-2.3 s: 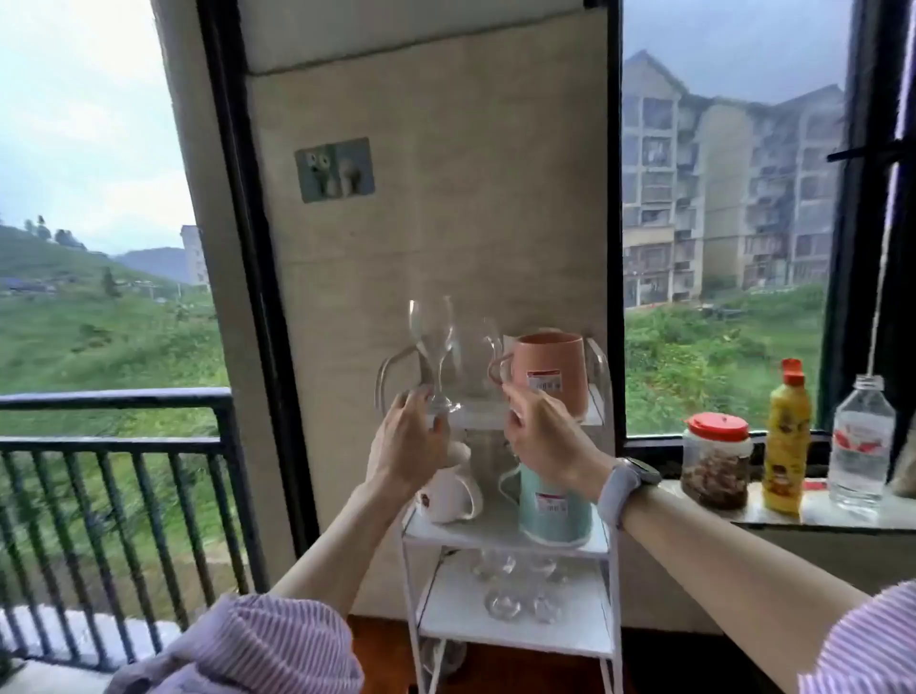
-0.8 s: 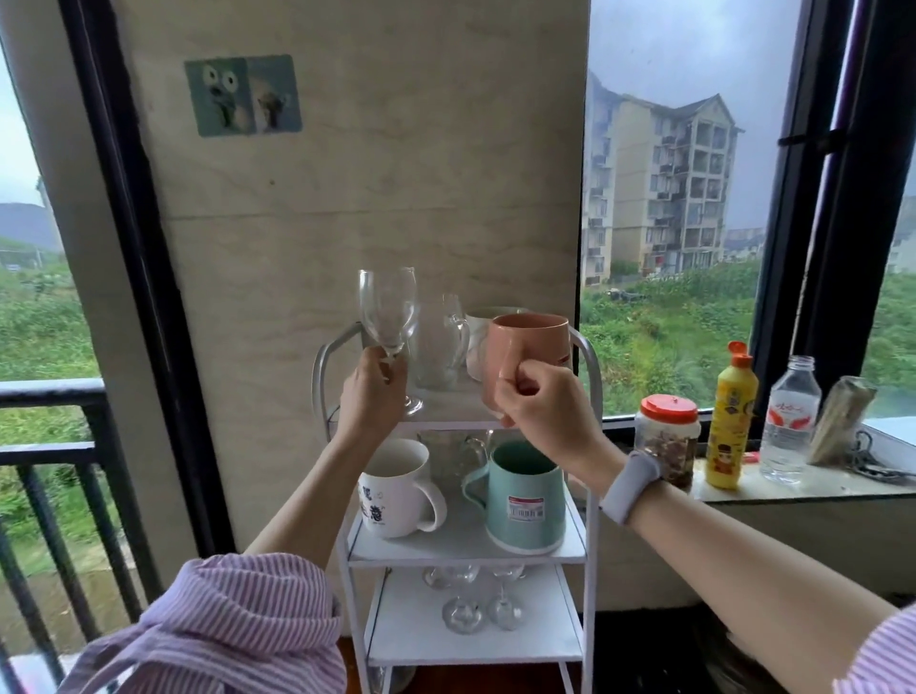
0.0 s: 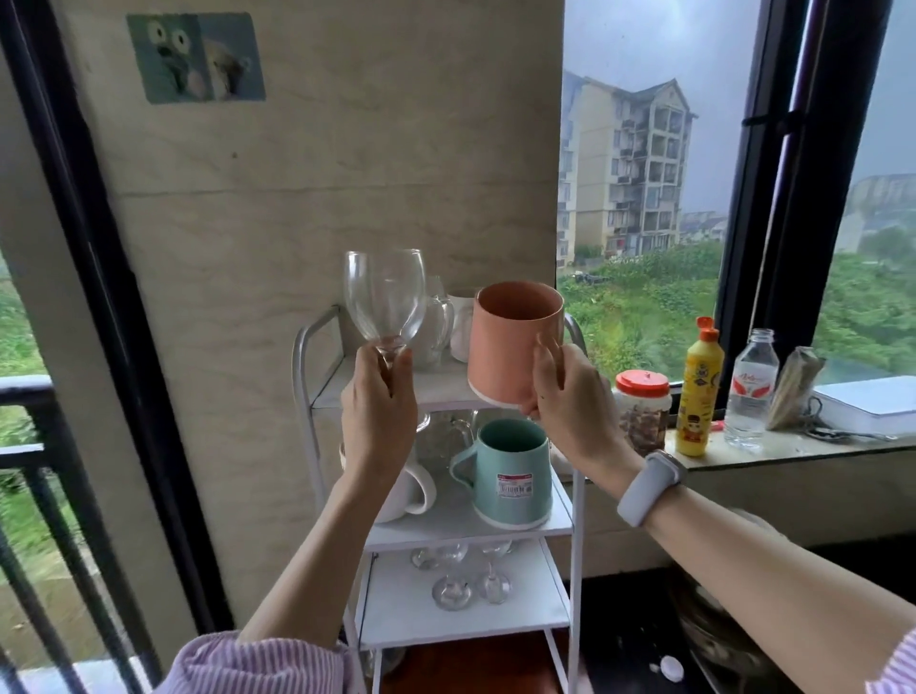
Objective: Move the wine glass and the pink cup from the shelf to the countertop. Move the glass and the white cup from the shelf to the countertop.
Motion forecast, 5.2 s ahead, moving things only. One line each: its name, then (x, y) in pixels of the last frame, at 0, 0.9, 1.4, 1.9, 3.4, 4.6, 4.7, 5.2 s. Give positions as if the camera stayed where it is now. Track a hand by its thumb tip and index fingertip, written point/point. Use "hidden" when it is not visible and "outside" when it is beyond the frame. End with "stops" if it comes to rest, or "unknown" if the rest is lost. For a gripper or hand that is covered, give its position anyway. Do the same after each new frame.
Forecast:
clear wine glass: (385, 312) outside hidden hidden hidden hidden hidden hidden
left hand: (403, 346)/(406, 367) outside unknown

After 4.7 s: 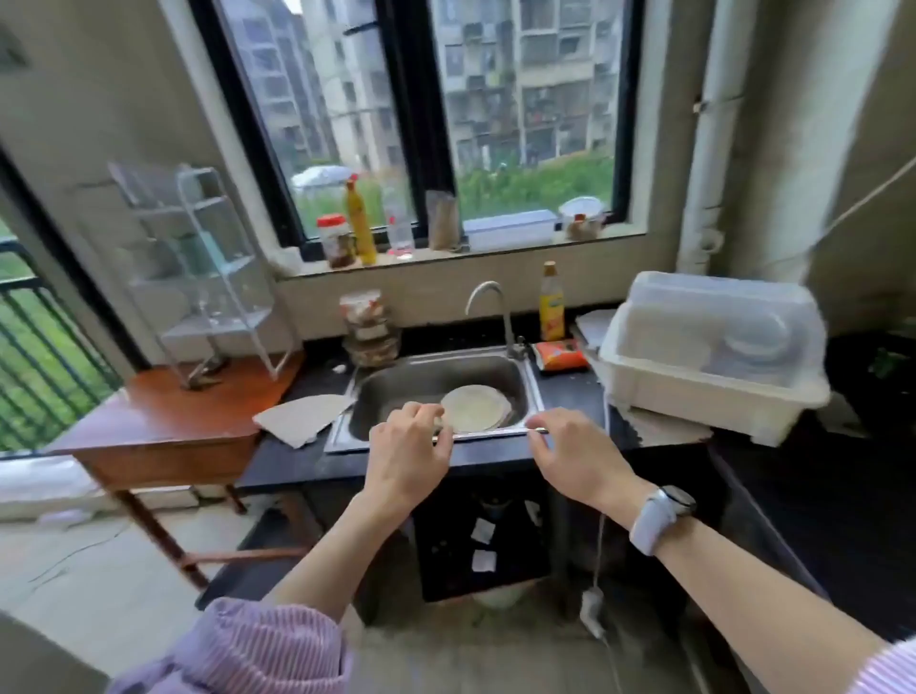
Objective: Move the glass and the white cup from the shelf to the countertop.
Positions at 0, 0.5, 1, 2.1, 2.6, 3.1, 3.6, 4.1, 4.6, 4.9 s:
ribbed glass mug: (133, 186) (133, 186) (133, 186) (133, 186) (132, 181) (72, 161) (168, 173) (419, 315) outside outside
wide white mug with colorful print: (172, 183) (172, 183) (172, 183) (158, 179) (158, 179) (103, 161) (207, 190) (448, 389) outside hidden
left hand: (448, 425)/(441, 410) (43, 415)/(39, 403) (18, 257)/(25, 255) (138, 187)/(136, 174) (126, 172)/(129, 186) (75, 168)/(82, 181) (187, 186)/(188, 201) (436, 327)/(443, 359) outside outside
right hand: (531, 429)/(524, 425) (145, 398)/(149, 396) (97, 256)/(101, 259) (160, 190)/(162, 190) (169, 180)/(164, 186) (125, 168)/(121, 182) (233, 205)/(222, 226) (479, 445)/(427, 465) outside unknown

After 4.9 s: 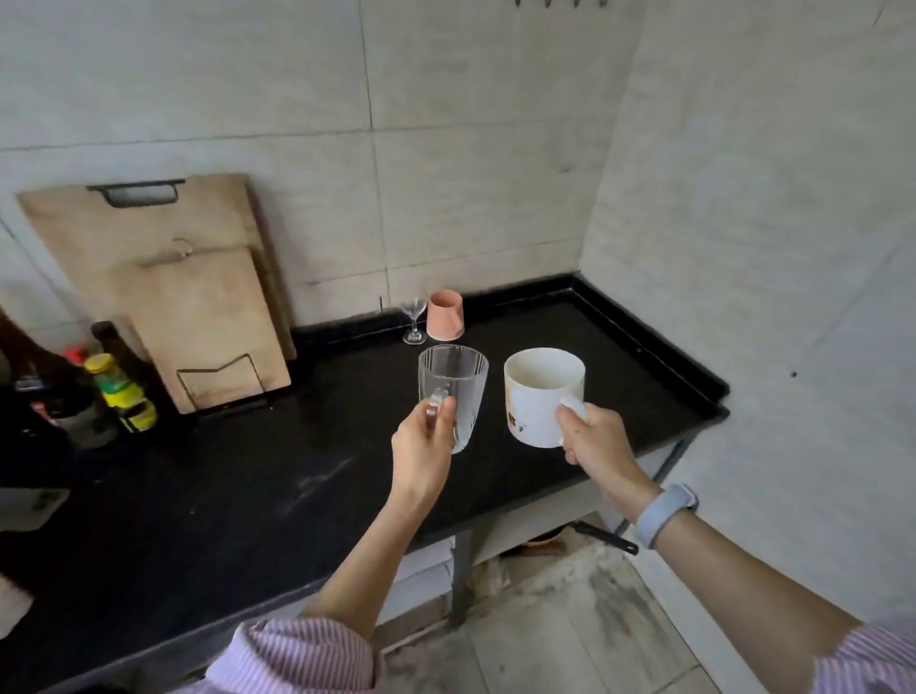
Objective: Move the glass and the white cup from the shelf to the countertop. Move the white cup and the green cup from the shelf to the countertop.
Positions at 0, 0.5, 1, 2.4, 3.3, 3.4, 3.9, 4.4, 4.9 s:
ribbed glass mug: (452, 393) (487, 316) (484, 301) (475, 303) stops
wide white mug with colorful print: (544, 396) (530, 314) (515, 299) (505, 300) stops
left hand: (445, 397)/(447, 421) (485, 317)/(485, 338) (489, 309)/(493, 320) (392, 310)/(377, 304) unknown
right hand: (559, 411)/(555, 423) (537, 329)/(534, 338) (523, 314)/(525, 317) (428, 297)/(420, 291) unknown

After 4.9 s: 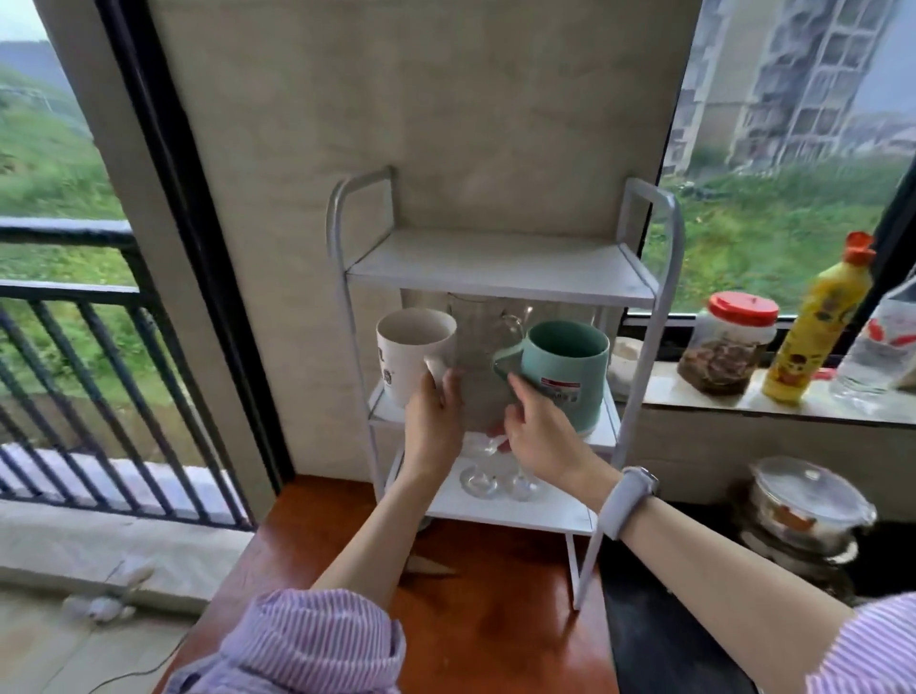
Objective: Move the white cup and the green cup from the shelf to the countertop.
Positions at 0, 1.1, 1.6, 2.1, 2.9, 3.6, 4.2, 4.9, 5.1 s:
white mug with black print: (417, 353) (416, 363) (481, 446) outside hidden hidden hidden hidden hidden
green mug: (563, 372) (574, 401) (598, 469) outside hidden hidden hidden hidden hidden
left hand: (449, 367)/(455, 390) (437, 370)/(444, 386) (491, 493)/(499, 518) outside unknown
right hand: (505, 407)/(505, 367) (558, 420)/(553, 435) (606, 505)/(605, 542) outside unknown

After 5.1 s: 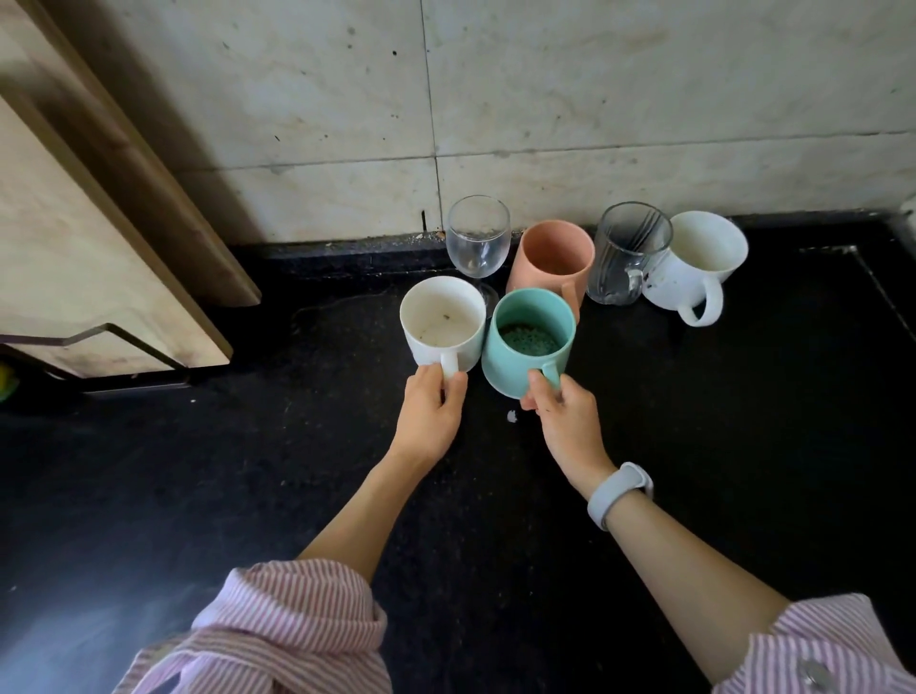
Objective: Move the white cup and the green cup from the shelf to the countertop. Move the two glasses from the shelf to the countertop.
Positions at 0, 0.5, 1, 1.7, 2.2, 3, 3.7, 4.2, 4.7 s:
left hand: (459, 371)/(449, 399) (387, 434)/(379, 403) unknown
right hand: (532, 372)/(525, 397) (497, 423)/(495, 393) outside unknown

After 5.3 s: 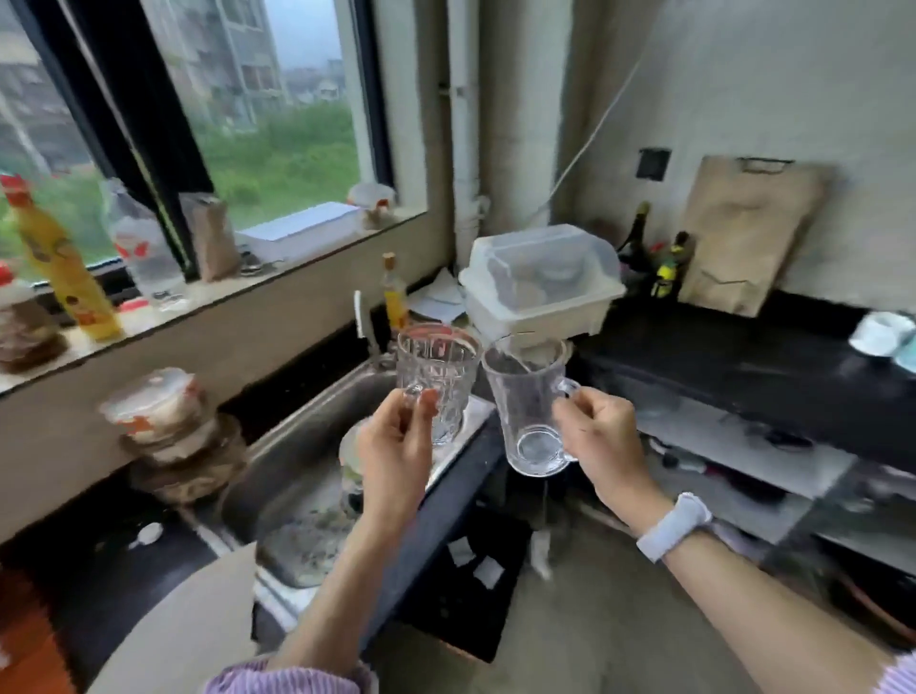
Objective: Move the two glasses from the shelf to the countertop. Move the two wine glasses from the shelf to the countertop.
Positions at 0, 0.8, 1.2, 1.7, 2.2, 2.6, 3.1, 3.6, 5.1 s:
faceted glass mug: (437, 381) outside outside outside outside outside outside outside hidden
tall smooth glass mug: (531, 403) outside outside outside outside outside outside outside hidden
left hand: (422, 391)/(407, 438) outside outside outside outside outside outside (856, 286)/(844, 275) outside
right hand: (548, 409)/(566, 436) outside outside outside outside outside outside (909, 282)/(891, 274) outside

